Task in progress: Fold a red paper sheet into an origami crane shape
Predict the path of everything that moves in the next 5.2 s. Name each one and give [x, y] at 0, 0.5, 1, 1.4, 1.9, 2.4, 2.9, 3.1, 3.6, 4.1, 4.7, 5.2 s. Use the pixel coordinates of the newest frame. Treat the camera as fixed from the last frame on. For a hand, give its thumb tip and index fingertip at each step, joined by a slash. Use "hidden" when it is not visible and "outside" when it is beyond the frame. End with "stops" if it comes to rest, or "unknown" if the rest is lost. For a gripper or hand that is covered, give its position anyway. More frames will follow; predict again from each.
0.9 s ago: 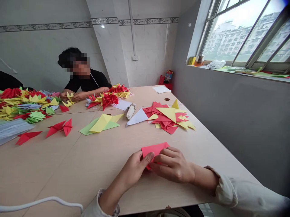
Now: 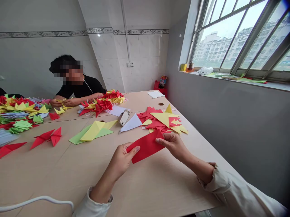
red origami paper sheet: [146, 146] [149, 142] [147, 144] [147, 144] [152, 151] [152, 151] [153, 149] [154, 150] [149, 149] [146, 156] [146, 159] [153, 158]
left hand: [143, 146]/[146, 143] [136, 146]/[136, 139] [170, 178]/[156, 150] [171, 180]/[159, 149] [178, 192]/[164, 153] unknown
right hand: [157, 139]/[170, 144] [156, 136]/[169, 140] [154, 140]/[163, 142] [154, 140]/[163, 142] [156, 146]/[164, 147] [156, 145]/[165, 146] [158, 145]/[165, 144] [162, 148]/[168, 146] [162, 150]/[159, 152] [151, 160]/[152, 155] [150, 153]/[150, 148] [153, 156]/[158, 153]

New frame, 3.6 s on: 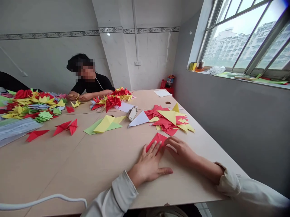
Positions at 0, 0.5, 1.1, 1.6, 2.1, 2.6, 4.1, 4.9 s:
red origami paper sheet: [156, 143] [153, 149] [154, 151] [160, 151] [155, 139] [156, 140] [157, 147] [156, 140]
left hand: [175, 172]/[167, 147] [147, 150]/[155, 141] [147, 150]/[155, 144] [141, 135]/[140, 134] [154, 132]/[154, 130] [153, 133]/[153, 131] [145, 128]/[144, 132] [150, 129]/[149, 133]
right hand: [169, 144]/[166, 146] [158, 152]/[159, 148] [157, 146]/[158, 142] [160, 149]/[164, 147] [158, 134]/[159, 133] [159, 134]/[160, 140] [158, 130]/[161, 137] [161, 125]/[164, 133]

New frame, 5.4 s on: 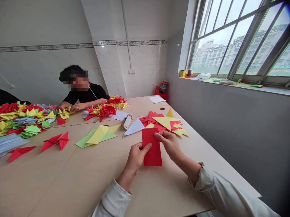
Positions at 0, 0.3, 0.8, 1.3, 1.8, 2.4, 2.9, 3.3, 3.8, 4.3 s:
red origami paper sheet: [152, 146] [154, 148] [155, 145] [143, 137] [141, 136] [142, 137] [142, 136] [143, 135] [144, 133] [151, 127]
left hand: [152, 144]/[153, 145] [154, 145]/[154, 147] [160, 149]/[160, 147] [149, 141]/[149, 139] [146, 140]/[146, 138] [146, 140]/[147, 140] [138, 136]/[138, 139] [138, 135]/[138, 140] [140, 136]/[139, 141] [147, 132]/[147, 137]
right hand: [156, 133]/[160, 140] [158, 132]/[161, 139] [160, 132]/[162, 137] [151, 139]/[156, 145] [150, 141]/[155, 149] [149, 144]/[155, 150] [149, 144]/[156, 150] [149, 143]/[156, 150] [149, 142]/[156, 148] [154, 135]/[161, 143]

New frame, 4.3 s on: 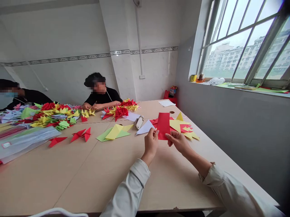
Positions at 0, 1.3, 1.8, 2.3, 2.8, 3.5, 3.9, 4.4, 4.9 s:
red origami paper sheet: [164, 126] [151, 136] [150, 135] [154, 142] [159, 142] [161, 137] [161, 138] [164, 149] [165, 155]
left hand: [159, 131]/[159, 135] [143, 124]/[145, 127] [141, 123]/[143, 128] [153, 127]/[153, 129] [159, 135]/[160, 136] [161, 138]/[161, 138] [160, 140]/[159, 141] [161, 147]/[159, 150] [163, 152]/[161, 154]
right hand: [166, 133]/[172, 141] [156, 142]/[162, 146] [154, 142]/[161, 147] [162, 138]/[159, 137] [168, 134]/[164, 130] [170, 133]/[165, 133] [170, 133]/[165, 133] [165, 142]/[164, 139] [166, 147]/[166, 149]

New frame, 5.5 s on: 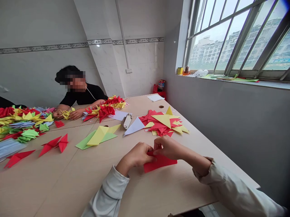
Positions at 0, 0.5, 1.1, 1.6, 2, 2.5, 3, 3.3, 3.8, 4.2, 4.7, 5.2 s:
red origami paper sheet: [159, 161] [157, 159] [155, 159] [159, 158] [159, 159] [163, 148] [157, 145] [151, 132] [150, 143] [147, 146] [147, 151] [151, 142]
left hand: [153, 160]/[148, 158] [153, 158]/[144, 157] [152, 160]/[143, 159] [154, 148]/[153, 152] [154, 148]/[154, 150] [139, 141]/[140, 142] [151, 139]/[150, 143] [144, 131]/[143, 133] [148, 136]/[147, 138] [145, 136]/[146, 137] [151, 141]/[151, 141] [150, 133]/[150, 134]
right hand: [157, 152]/[157, 153] [161, 152]/[161, 151] [161, 146]/[161, 148] [159, 149]/[159, 152] [157, 149]/[159, 153] [162, 141]/[165, 144] [163, 137]/[165, 139] [164, 126]/[161, 123] [158, 137]/[152, 136] [160, 137]/[154, 140] [160, 141]/[152, 145] [161, 126]/[155, 122]

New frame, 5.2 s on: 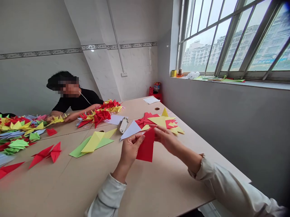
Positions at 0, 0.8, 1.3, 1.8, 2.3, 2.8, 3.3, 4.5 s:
red origami paper sheet: [146, 145] [149, 144] [144, 137] [149, 141] [148, 147] [147, 141] [152, 142] hidden
right hand: [155, 128]/[150, 125] [154, 132]/[150, 130] [147, 148]/[145, 141] [153, 138]/[153, 139] [155, 138]/[150, 138] [160, 126]/[160, 127] [156, 126]/[151, 128] unknown

